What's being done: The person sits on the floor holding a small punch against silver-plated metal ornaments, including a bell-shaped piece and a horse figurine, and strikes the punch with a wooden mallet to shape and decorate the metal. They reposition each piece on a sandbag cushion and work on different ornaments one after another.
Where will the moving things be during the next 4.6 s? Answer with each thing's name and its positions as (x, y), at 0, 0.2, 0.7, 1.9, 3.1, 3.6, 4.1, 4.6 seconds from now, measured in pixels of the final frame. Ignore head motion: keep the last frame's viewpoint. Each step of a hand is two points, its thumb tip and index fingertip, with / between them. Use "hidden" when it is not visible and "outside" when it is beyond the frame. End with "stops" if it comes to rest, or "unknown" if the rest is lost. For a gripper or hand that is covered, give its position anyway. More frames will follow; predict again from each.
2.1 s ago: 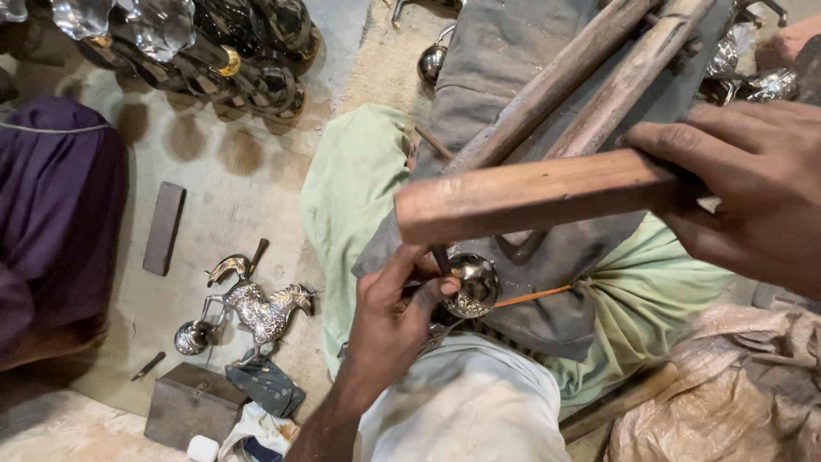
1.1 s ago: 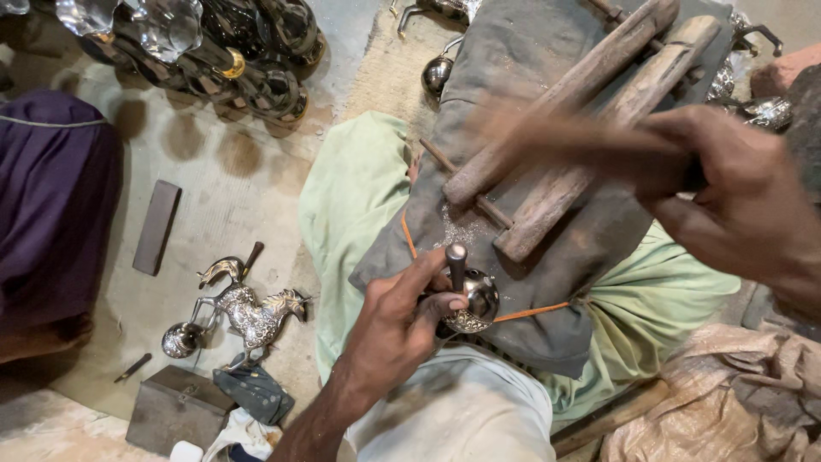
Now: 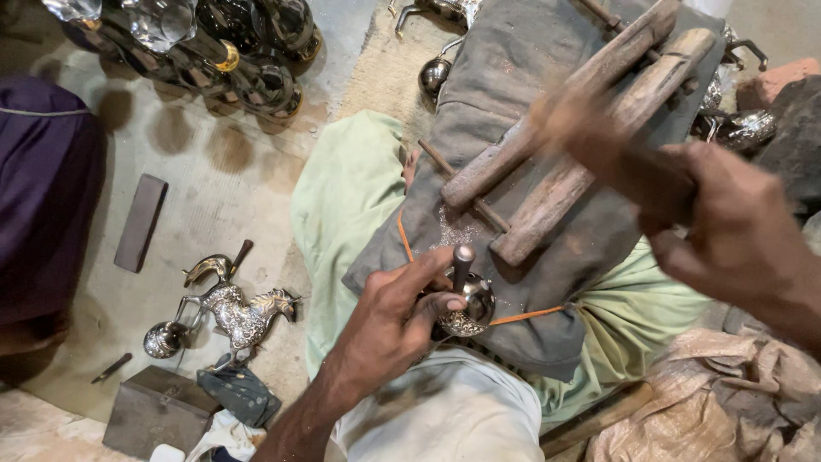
wooden mallet stick: (629, 167) (617, 174) (593, 196) (602, 170) (631, 150) (615, 180) (591, 204) (600, 163)
small metal punch: (460, 271) (462, 271) (432, 255) (457, 255) (463, 248) (467, 248) (454, 252) (458, 237)
left hand: (439, 299)/(461, 248) (445, 299)/(465, 250) (442, 287)/(436, 239) (446, 286)/(459, 235) (452, 281)/(460, 230) (456, 283)/(464, 230) (449, 279)/(453, 232) (455, 279)/(462, 215)
right hand: (650, 215)/(662, 176) (657, 214)/(657, 160) (666, 227)/(658, 163) (637, 211)/(620, 165) (638, 212)/(654, 171) (659, 230)/(656, 188) (674, 238)/(662, 188) (667, 199)/(644, 127)

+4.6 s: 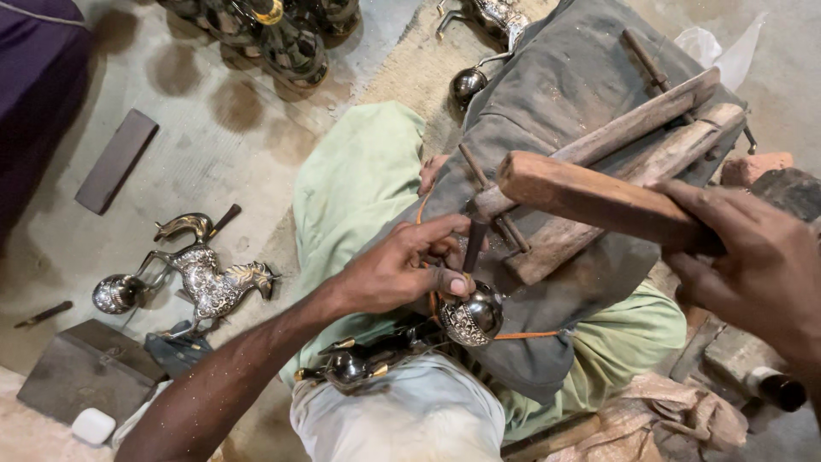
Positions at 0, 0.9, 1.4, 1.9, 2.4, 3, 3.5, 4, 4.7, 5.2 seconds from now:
wooden mallet stick: (616, 205) (666, 148) (669, 146) (620, 212) (603, 227) (620, 207) (620, 183) (644, 175) (632, 196) (663, 186)
small metal punch: (473, 248) (486, 253) (489, 254) (492, 256) (493, 258) (478, 239) (483, 244) (494, 242) (498, 242) (501, 245)
left hand: (465, 288)/(479, 227) (476, 297)/(488, 242) (480, 295)/(494, 239) (478, 295)/(495, 237) (477, 297)/(497, 240) (472, 282)/(490, 230) (473, 287)/(484, 251) (478, 283)/(501, 233) (481, 283)/(504, 234) (483, 284)/(506, 227)
right hand: (669, 252)/(665, 181) (655, 236)/(671, 187) (650, 243)/(664, 196) (668, 255)/(668, 227) (680, 260)/(673, 211) (678, 266)/(676, 202) (673, 233)/(678, 195) (666, 239)/(679, 188) (671, 243)/(673, 209) (676, 248)/(685, 195)

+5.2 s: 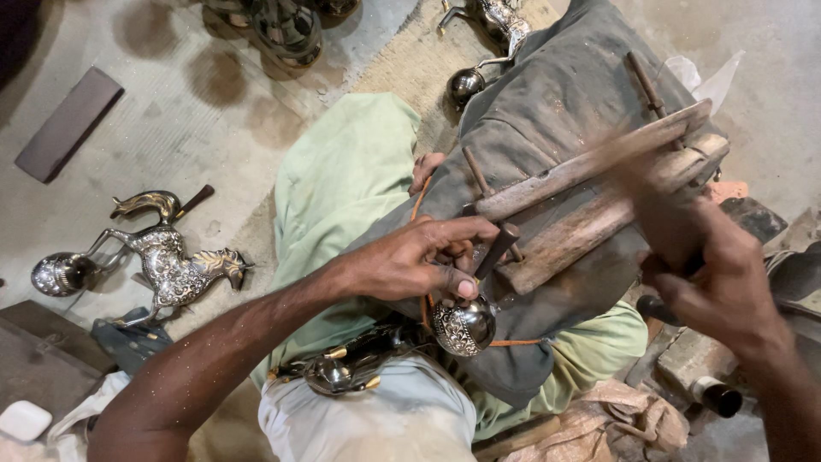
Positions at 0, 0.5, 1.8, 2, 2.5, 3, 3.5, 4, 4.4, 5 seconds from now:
wooden mallet stick: (657, 209) (679, 199) (571, 336) (553, 335) (552, 434) (552, 434) (552, 434) (552, 434) (552, 434) (753, 297)
small metal punch: (495, 253) (495, 254) (352, 245) (364, 225) (461, 283) (456, 338) (453, 374) (384, 234) (463, 231) (494, 282)
silver horse figurine on ball: (364, 353) (364, 353) (379, 346) (380, 345) (510, 329) (389, 341) (388, 356) (465, 447) stops
wooden clamp with bolts: (600, 187) (600, 187) (600, 187) (600, 187) (600, 187) (600, 187) (585, 195) (594, 200) stops
left hand: (475, 291)/(501, 235) (473, 294)/(501, 245) (344, 318)/(339, 283) (371, 289)/(350, 260) (465, 360)/(464, 289) (450, 358)/(466, 352) (442, 382)/(437, 370) (395, 281)/(391, 258) (474, 289)/(478, 255) (475, 307)/(513, 255)
right hand: (653, 267)/(666, 217) (644, 273)/(671, 227) (537, 336)/(546, 330) (528, 332)/(553, 320) (596, 294)/(627, 280) (588, 231)/(606, 206) (503, 233)/(514, 204) (624, 354)/(654, 338) (526, 320)/(542, 304) (649, 318)/(686, 302)

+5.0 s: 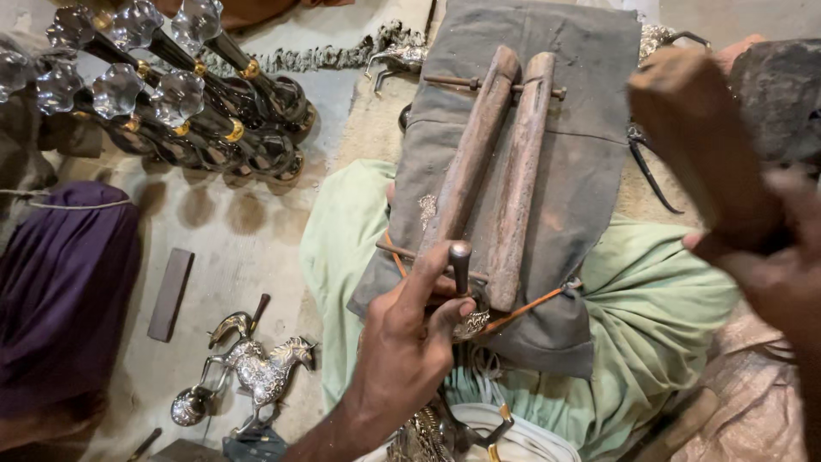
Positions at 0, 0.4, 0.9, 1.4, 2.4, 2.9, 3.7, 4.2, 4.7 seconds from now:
wooden mallet stick: (712, 160) (587, 207) (650, 229) (642, 259) (578, 242) (604, 171) (603, 247) (639, 235) (683, 218)
small metal punch: (460, 272) (468, 281) (515, 275) (521, 297) (456, 299) (451, 272) (493, 275) (496, 278) (498, 279)
left hand: (461, 302)/(459, 241) (457, 308)/(459, 246) (461, 299)/(525, 245) (482, 313)/(539, 268) (449, 319)/(451, 270) (441, 304)/(447, 246) (457, 300)/(500, 245) (451, 300)/(509, 245) (455, 299)/(510, 253)
right hand: (685, 238)/(715, 202) (678, 215)/(653, 156) (613, 287)/(634, 262) (624, 288)/(645, 257) (664, 238)/(634, 193) (668, 214)/(641, 162) (646, 261)/(658, 235) (660, 270)/(671, 242) (666, 285)/(687, 252)

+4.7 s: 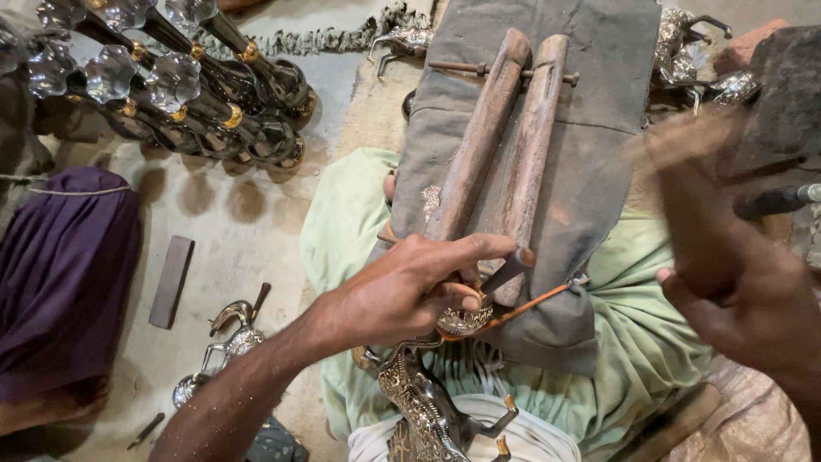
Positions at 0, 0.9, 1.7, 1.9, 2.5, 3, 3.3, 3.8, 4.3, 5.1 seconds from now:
wooden mallet stick: (699, 212) (622, 257) (625, 273) (622, 275) (600, 211) (599, 226) (635, 211) (603, 217) (578, 237) (571, 231)
small metal punch: (505, 273) (510, 272) (508, 274) (501, 276) (465, 270) (471, 290) (474, 276) (455, 296) hidden hidden
left hand: (461, 293)/(518, 247) (477, 301)/(521, 241) (481, 300)/(523, 241) (462, 295)/(520, 245) (458, 293)/(461, 239) (459, 297)/(465, 246) (457, 296)/(468, 248) (450, 308)/(455, 277) (447, 302)/(433, 267) (447, 306)/(440, 285)
right hand: (675, 279)/(699, 245) (650, 304)/(663, 262) (653, 321)/(666, 267) (658, 322)/(667, 263) (663, 240)/(656, 177) (707, 211)/(697, 167) (707, 221)/(699, 179) (693, 210)/(693, 155) (703, 209)/(685, 173) (665, 209)/(673, 163)

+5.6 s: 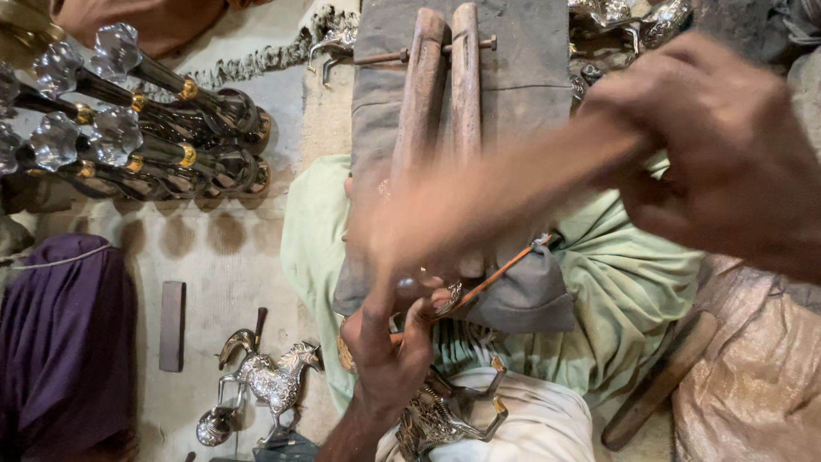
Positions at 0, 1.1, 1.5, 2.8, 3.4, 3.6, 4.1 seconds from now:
wooden mallet stick: (532, 180) (513, 187) (527, 169) (538, 186) (526, 179) (532, 209) (539, 218)
small metal punch: (410, 286) (404, 294) (399, 276) hidden (412, 277) (378, 257) (468, 239)
left hand: (426, 296)/(397, 260) (415, 296)/(395, 268) (421, 287)/(384, 251) (425, 294)/(407, 254) (418, 298)/(404, 256) (411, 279)/(376, 225) (451, 274)/(471, 224)
right hand: (610, 157)/(589, 115) (589, 145)/(574, 92) (614, 133)/(590, 105) (613, 153)/(597, 104) (612, 167)/(597, 122) (585, 228)/(582, 175) (544, 276)/(557, 227)

